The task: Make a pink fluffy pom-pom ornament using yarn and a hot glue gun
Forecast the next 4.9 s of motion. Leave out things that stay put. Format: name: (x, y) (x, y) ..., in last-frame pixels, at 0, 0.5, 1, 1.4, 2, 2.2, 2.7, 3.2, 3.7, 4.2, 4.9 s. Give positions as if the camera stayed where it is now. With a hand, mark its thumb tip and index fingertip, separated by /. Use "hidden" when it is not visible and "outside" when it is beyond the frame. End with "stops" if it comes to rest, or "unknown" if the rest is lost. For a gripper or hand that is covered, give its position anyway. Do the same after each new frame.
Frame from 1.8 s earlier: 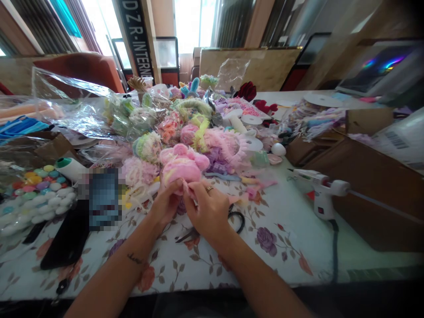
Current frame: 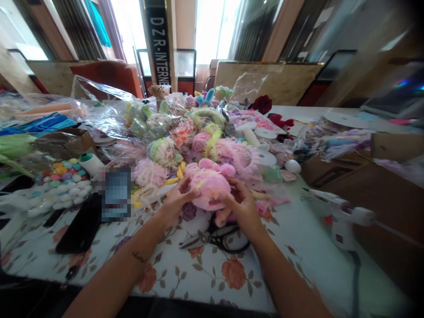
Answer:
pink fluffy yarn ornament: (210, 186) (204, 188) stops
left hand: (201, 189)/(201, 177) (203, 194)/(195, 173) (205, 196)/(198, 177) (203, 191)/(200, 178) (205, 197)/(202, 176) (211, 206)/(202, 175) (206, 197)/(197, 172) (201, 193)/(197, 174) (205, 195)/(196, 180) stops
right hand: (218, 191)/(221, 181) (208, 195)/(215, 184) (207, 197)/(210, 186) (207, 195)/(211, 186) (211, 193)/(213, 182) (211, 193)/(212, 183) (210, 194)/(212, 182) stops

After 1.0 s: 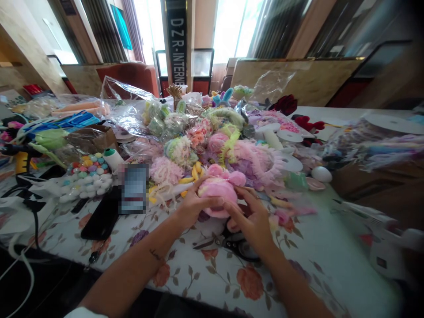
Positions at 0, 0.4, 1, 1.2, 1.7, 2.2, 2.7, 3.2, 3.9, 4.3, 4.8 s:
left hand: (223, 198)/(215, 178) (221, 194)/(217, 180) (225, 200)/(219, 178) (230, 210)/(219, 177) (224, 200)/(214, 173) (219, 195)/(214, 176) (223, 198)/(213, 182) stops

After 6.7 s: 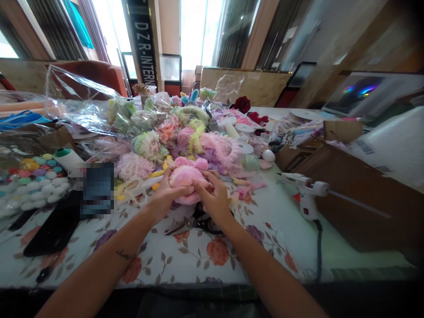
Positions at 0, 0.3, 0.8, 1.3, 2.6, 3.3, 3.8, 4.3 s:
pink fluffy yarn ornament: (186, 181) (186, 181) (185, 181) (186, 181) (188, 183) (191, 189) stops
left hand: (195, 188)/(185, 166) (189, 181)/(183, 165) (190, 182)/(179, 167) (188, 180)/(180, 167) (183, 173)/(187, 166) (190, 177)/(190, 172) (193, 183)/(190, 171) (191, 180)/(190, 175)

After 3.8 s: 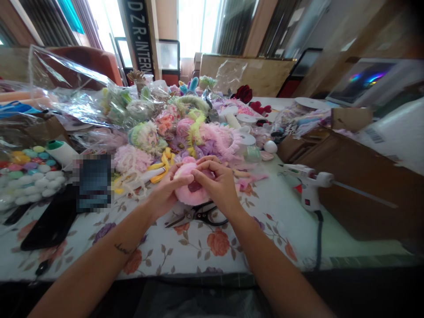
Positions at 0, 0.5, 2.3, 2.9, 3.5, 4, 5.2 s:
pink fluffy yarn ornament: (191, 183) (190, 184) (177, 166) stops
white hot glue gun: (309, 178) (309, 178) (311, 178) (220, 189) (212, 197) stops
left hand: (193, 175)/(190, 163) (191, 172)/(190, 167) (174, 157)/(171, 146) (172, 157)/(167, 149) (178, 160)/(169, 152) (180, 162)/(169, 154) (180, 162)/(169, 157)
right hand: (193, 169)/(196, 174) (193, 167)/(196, 172) (297, 189)/(310, 193) (202, 207)/(198, 207) (197, 205)/(196, 218) stops

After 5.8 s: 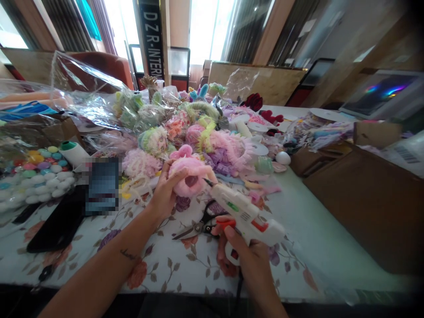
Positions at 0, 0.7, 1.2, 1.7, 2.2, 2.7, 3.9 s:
pink fluffy yarn ornament: (189, 175) (198, 180) (201, 185) (201, 186) (202, 186) stops
white hot glue gun: (245, 214) (251, 163) (252, 171) (251, 172) (253, 171) (247, 173) (247, 173)
left hand: (187, 168)/(180, 159) (193, 172)/(191, 159) (199, 182)/(197, 162) (201, 184)/(196, 164) (202, 185)/(198, 164) (204, 184)/(193, 169) (206, 188)/(199, 165)
right hand: (223, 221)/(214, 221) (215, 173)/(224, 168) (218, 179)/(224, 176) (218, 179)/(225, 177) (219, 179)/(225, 176) (216, 181)/(220, 178) (217, 180)/(221, 180)

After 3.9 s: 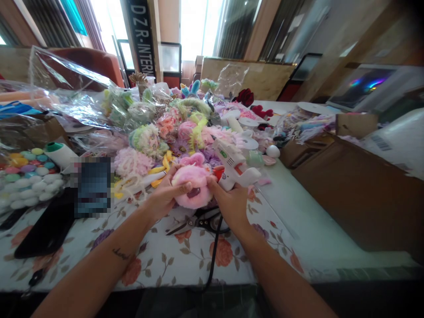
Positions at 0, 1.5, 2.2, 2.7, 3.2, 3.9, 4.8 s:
pink fluffy yarn ornament: (193, 185) (182, 173) (184, 175) (182, 175) (189, 185) (188, 181) (182, 173)
white hot glue gun: (233, 166) (313, 181) (312, 181) (312, 181) (312, 181) (312, 181) (321, 189)
left hand: (196, 183)/(190, 161) (173, 160)/(176, 153) (182, 167)/(176, 160) (195, 182)/(181, 157) (193, 179)/(187, 162) (182, 168)/(187, 162) (180, 169)/(177, 154)
right hand: (207, 175)/(211, 175) (298, 188)/(302, 193) (205, 178)/(200, 170) (186, 158)/(201, 167) (180, 147)/(194, 155) (221, 164)/(222, 162) (290, 192)/(293, 198)

